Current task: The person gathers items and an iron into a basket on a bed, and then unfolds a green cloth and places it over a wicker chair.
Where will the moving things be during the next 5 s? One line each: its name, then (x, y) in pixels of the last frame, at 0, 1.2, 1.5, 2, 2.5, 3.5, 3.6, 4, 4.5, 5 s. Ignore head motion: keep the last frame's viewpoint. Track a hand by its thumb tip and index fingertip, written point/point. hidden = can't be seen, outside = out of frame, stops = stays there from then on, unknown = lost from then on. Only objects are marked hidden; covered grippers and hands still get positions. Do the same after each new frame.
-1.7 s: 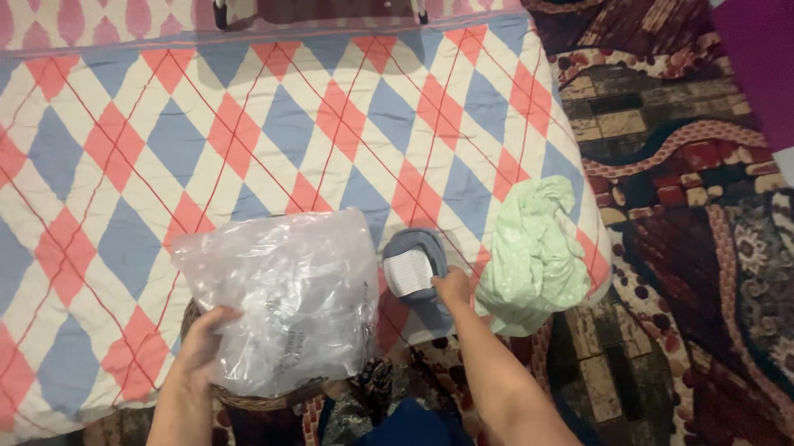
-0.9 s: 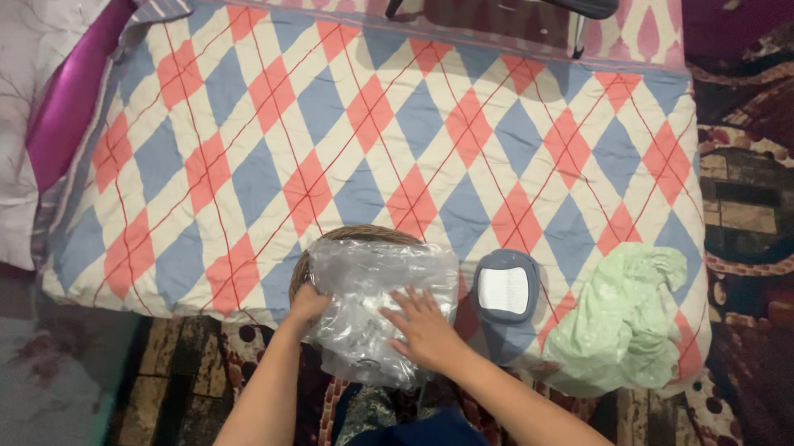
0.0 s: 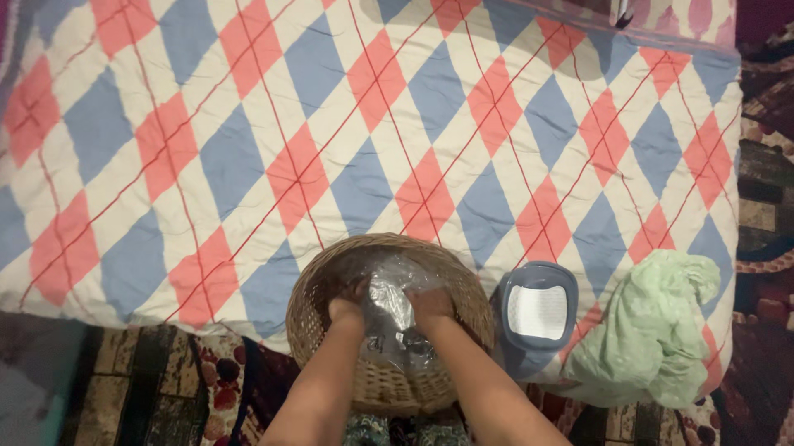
clear plastic bag: (391, 304) (404, 300) (420, 309) stops
small blue-grey bin with white lid: (537, 310) (537, 310) (543, 306) (534, 300) (528, 302) (589, 323) (564, 334) (380, 313) (360, 296) (358, 303)
left hand: (357, 329)/(366, 275) (395, 314)/(390, 305) (511, 324)/(519, 309) (505, 285)/(499, 271) (499, 275)/(495, 273) (539, 292)/(531, 293) (506, 292)/(499, 293) (338, 289)/(337, 283) (374, 348)/(356, 286) (363, 347)/(376, 286)
right hand: (414, 322)/(410, 286) (514, 299)/(517, 285) (561, 308)/(583, 294) (572, 304)/(577, 297) (576, 296)/(569, 296) (624, 338)/(629, 303) (614, 361)/(620, 317) (407, 332)/(426, 309) (375, 306)/(397, 285) (381, 346)/(381, 343)

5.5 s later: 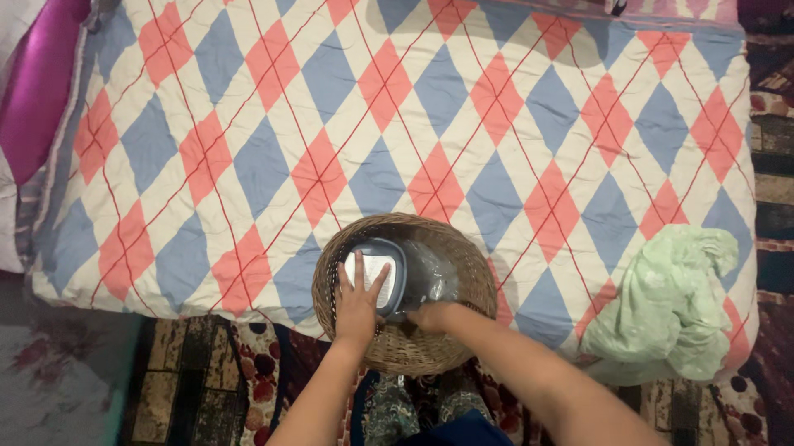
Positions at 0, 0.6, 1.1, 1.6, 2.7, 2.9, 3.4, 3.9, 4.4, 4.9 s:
clear plastic bag: (428, 278) (433, 274) (436, 289) (432, 311) (469, 360) (469, 360) hidden hidden hidden hidden
left hand: (378, 320)/(390, 263) (383, 327)/(391, 268) (428, 328)/(429, 322) (430, 344)/(427, 337) (591, 431)/(599, 401) outside outside outside outside outside
right hand: (421, 324)/(412, 312) (423, 326)/(428, 276) (430, 282)/(430, 278) (426, 286)/(421, 270) outside/(621, 429) outside outside outside outside outside

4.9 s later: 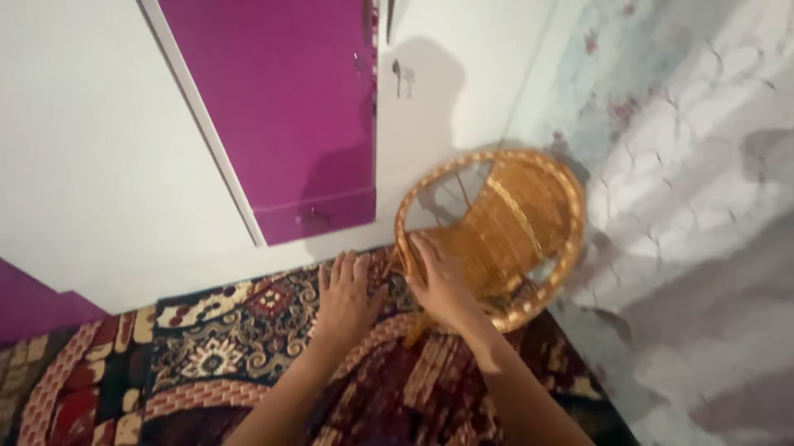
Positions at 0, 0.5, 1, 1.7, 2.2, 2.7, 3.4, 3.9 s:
white and blue clothes iron: hidden hidden hidden (310, 160) (310, 160) (310, 160) (307, 164) (312, 180)
magenta wardrobe door: (285, 99) (285, 99) (258, 53) (221, 101) (142, 146) (182, 141) stops
left hand: (384, 286)/(363, 254) (376, 87)/(355, 57) outside (297, 66)/(276, 71) (226, 109)/(182, 94) (307, 178)/(288, 158) (288, 185)/(270, 172) (296, 191)/(279, 180)
right hand: (409, 277)/(415, 237) (389, 100)/(403, 70) (401, 62)/(411, 36) (383, 114)/(383, 81) (349, 128)/(345, 103) (337, 154)/(332, 138) (313, 165)/(302, 157) (319, 172)/(310, 167)

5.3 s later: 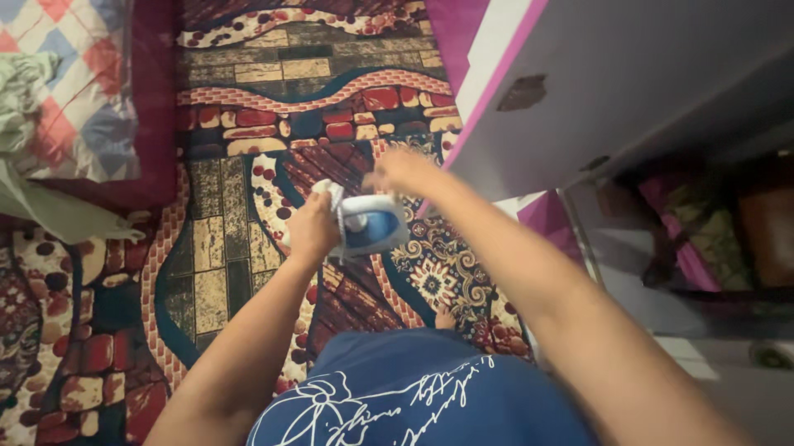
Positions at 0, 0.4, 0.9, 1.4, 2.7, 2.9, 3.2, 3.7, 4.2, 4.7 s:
white and blue clothes iron: (357, 224) (332, 224) (412, 230) (526, 243) (378, 179) (286, 187) (191, 217) outside outside outside
magenta wardrobe door: (608, 87) (606, 91) (760, 198) outside (668, 172) hidden hidden hidden hidden hidden
left hand: (330, 217)/(329, 201) (315, 214)/(312, 201) (402, 217)/(404, 202) (515, 223)/(525, 212) (360, 181)/(363, 165) (271, 191)/(268, 172) (180, 222)/(164, 205) outside outside outside
right hand: (378, 197)/(373, 181) (454, 169)/(457, 155) (489, 228)/(490, 219) (605, 270)/(611, 261) (392, 189)/(381, 167) (312, 186)/(281, 150) (201, 226)/(159, 200) outside outside outside

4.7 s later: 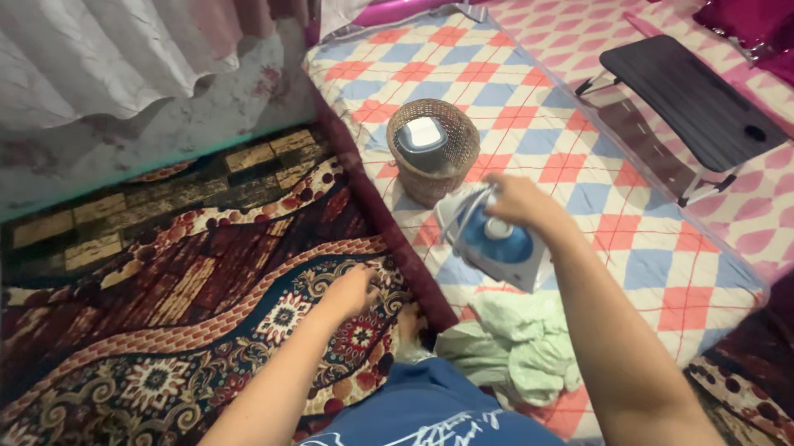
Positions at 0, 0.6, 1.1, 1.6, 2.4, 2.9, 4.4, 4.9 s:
small blue-grey bin with white lid: (423, 138) (423, 138) (423, 138) (428, 140) (425, 130) (424, 128) (101, 171) (35, 166)
round wicker basket: (433, 151) (433, 151) (433, 151) (433, 151) (433, 151) (435, 162) (134, 164) (67, 154)
white and blue clothes iron: (493, 238) (458, 134) (448, 175) (436, 187) (447, 162) (445, 169) (157, 143) (87, 133)
left hand: (377, 292)/(374, 273) (385, 173)/(386, 165) (413, 175)/(418, 169) (412, 177)/(426, 166) (415, 163)/(420, 161) (402, 161)/(384, 134) (138, 193)/(104, 214) (74, 179)/(48, 205)
right hand: (488, 208)/(485, 181) (446, 141)/(439, 131) (441, 168)/(448, 171) (432, 185)/(437, 188) (444, 131)/(449, 135) (474, 167)/(479, 160) (190, 143)/(192, 157) (119, 143)/(122, 154)

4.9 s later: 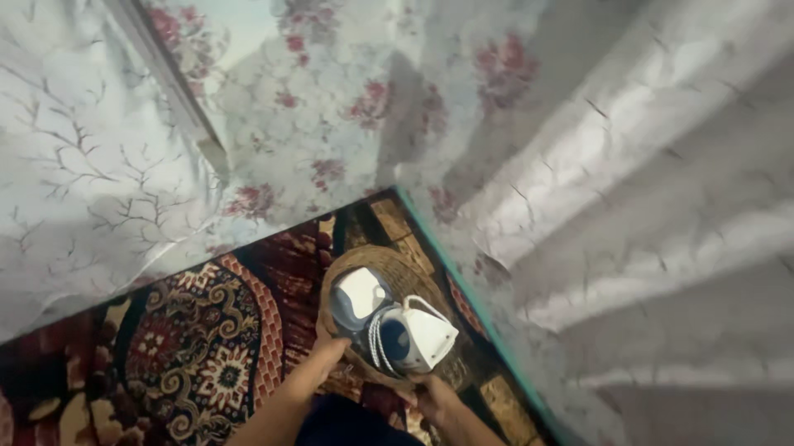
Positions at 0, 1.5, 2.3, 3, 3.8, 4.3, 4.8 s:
small blue-grey bin with white lid: (361, 297) (376, 180) (376, 180) hidden hidden hidden hidden
round wicker basket: (387, 315) (388, 185) (388, 185) hidden hidden hidden hidden
white and blue clothes iron: (412, 337) (392, 192) (392, 192) hidden hidden hidden hidden
left hand: (347, 343)/(321, 317) (350, 274)/(351, 275) (308, 247)/(307, 252) outside outside outside outside
right hand: (409, 373)/(401, 369) (401, 230)/(400, 226) (308, 246)/(302, 248) (226, 391)/(206, 406) outside outside outside

